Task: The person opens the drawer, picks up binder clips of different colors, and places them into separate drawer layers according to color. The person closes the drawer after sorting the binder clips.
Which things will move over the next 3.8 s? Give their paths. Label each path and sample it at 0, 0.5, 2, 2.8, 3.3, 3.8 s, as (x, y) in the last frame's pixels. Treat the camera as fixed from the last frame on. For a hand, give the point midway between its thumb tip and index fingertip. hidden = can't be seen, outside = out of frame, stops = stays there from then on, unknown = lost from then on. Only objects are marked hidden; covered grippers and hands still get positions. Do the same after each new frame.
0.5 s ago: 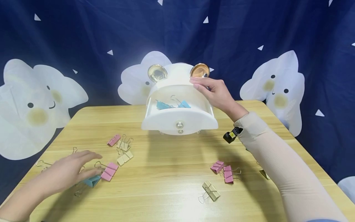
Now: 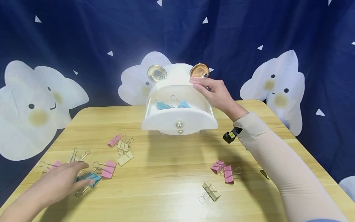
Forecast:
blue binder clip: (93, 179) (93, 177) (112, 122) (152, 94) (171, 96) (177, 97)
left hand: (89, 175) (92, 179) (110, 123) (151, 95) (168, 98) (175, 100)

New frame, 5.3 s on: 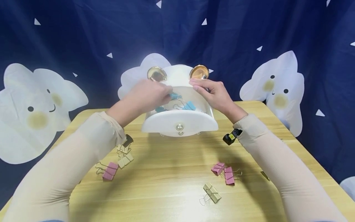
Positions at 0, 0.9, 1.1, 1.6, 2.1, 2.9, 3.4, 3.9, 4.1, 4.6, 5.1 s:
blue binder clip: (75, 178) (75, 178) (75, 178) (75, 178) (75, 178) (75, 178) (79, 177) (84, 176) (84, 179) (85, 171) (93, 146)
left hand: (166, 97) (144, 103) (133, 109) (105, 124) (88, 148) (79, 174) (81, 178) (83, 179) (82, 181) (84, 172) (89, 147)

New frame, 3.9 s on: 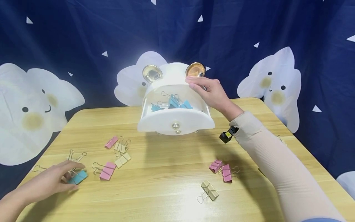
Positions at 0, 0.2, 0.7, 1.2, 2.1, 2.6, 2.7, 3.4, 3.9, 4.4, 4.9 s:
blue binder clip: (78, 178) (78, 180) (80, 172) (86, 147) (127, 98) (150, 91) (151, 91) (159, 100) (163, 104) stops
left hand: (80, 179) (79, 182) (81, 173) (85, 148) (126, 99) (149, 91) (151, 92) (156, 102) (162, 105) (153, 98) (155, 95)

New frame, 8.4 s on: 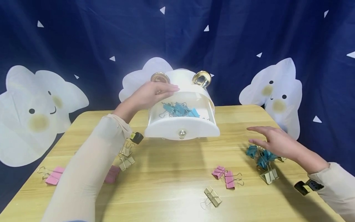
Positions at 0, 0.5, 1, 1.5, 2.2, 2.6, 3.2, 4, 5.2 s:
blue binder clip: (252, 151) (252, 151) (252, 151) (252, 149) (248, 147) (242, 134) (217, 107) (195, 109) (198, 110)
right hand: (248, 134) (251, 144) (253, 148) (252, 151) (246, 149) (239, 136) (217, 111) (193, 106) (248, 135)

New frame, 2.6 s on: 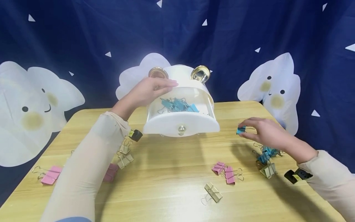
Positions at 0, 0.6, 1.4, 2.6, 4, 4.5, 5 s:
blue binder clip: (241, 130) (217, 102) (194, 104) (197, 106) stops
blue binder clip: (263, 158) (263, 158) (263, 158) (263, 158) (263, 154) (253, 152) (247, 150)
right hand: (239, 132) (217, 107) (192, 102) (248, 130) (256, 157) (254, 150) (245, 150)

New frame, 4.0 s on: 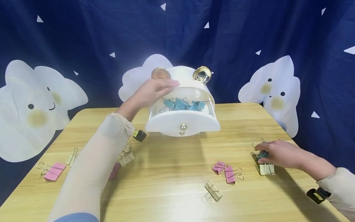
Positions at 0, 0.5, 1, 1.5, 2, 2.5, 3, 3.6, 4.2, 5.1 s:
blue binder clip: (263, 154) (253, 151) (248, 150) (244, 143) (238, 124) (224, 108) (206, 103) (195, 99) (198, 101) (198, 101)
right hand: (256, 157) (254, 150) (246, 150) (242, 146) (238, 126) (225, 109) (206, 105) (195, 99) (214, 101) (251, 129)

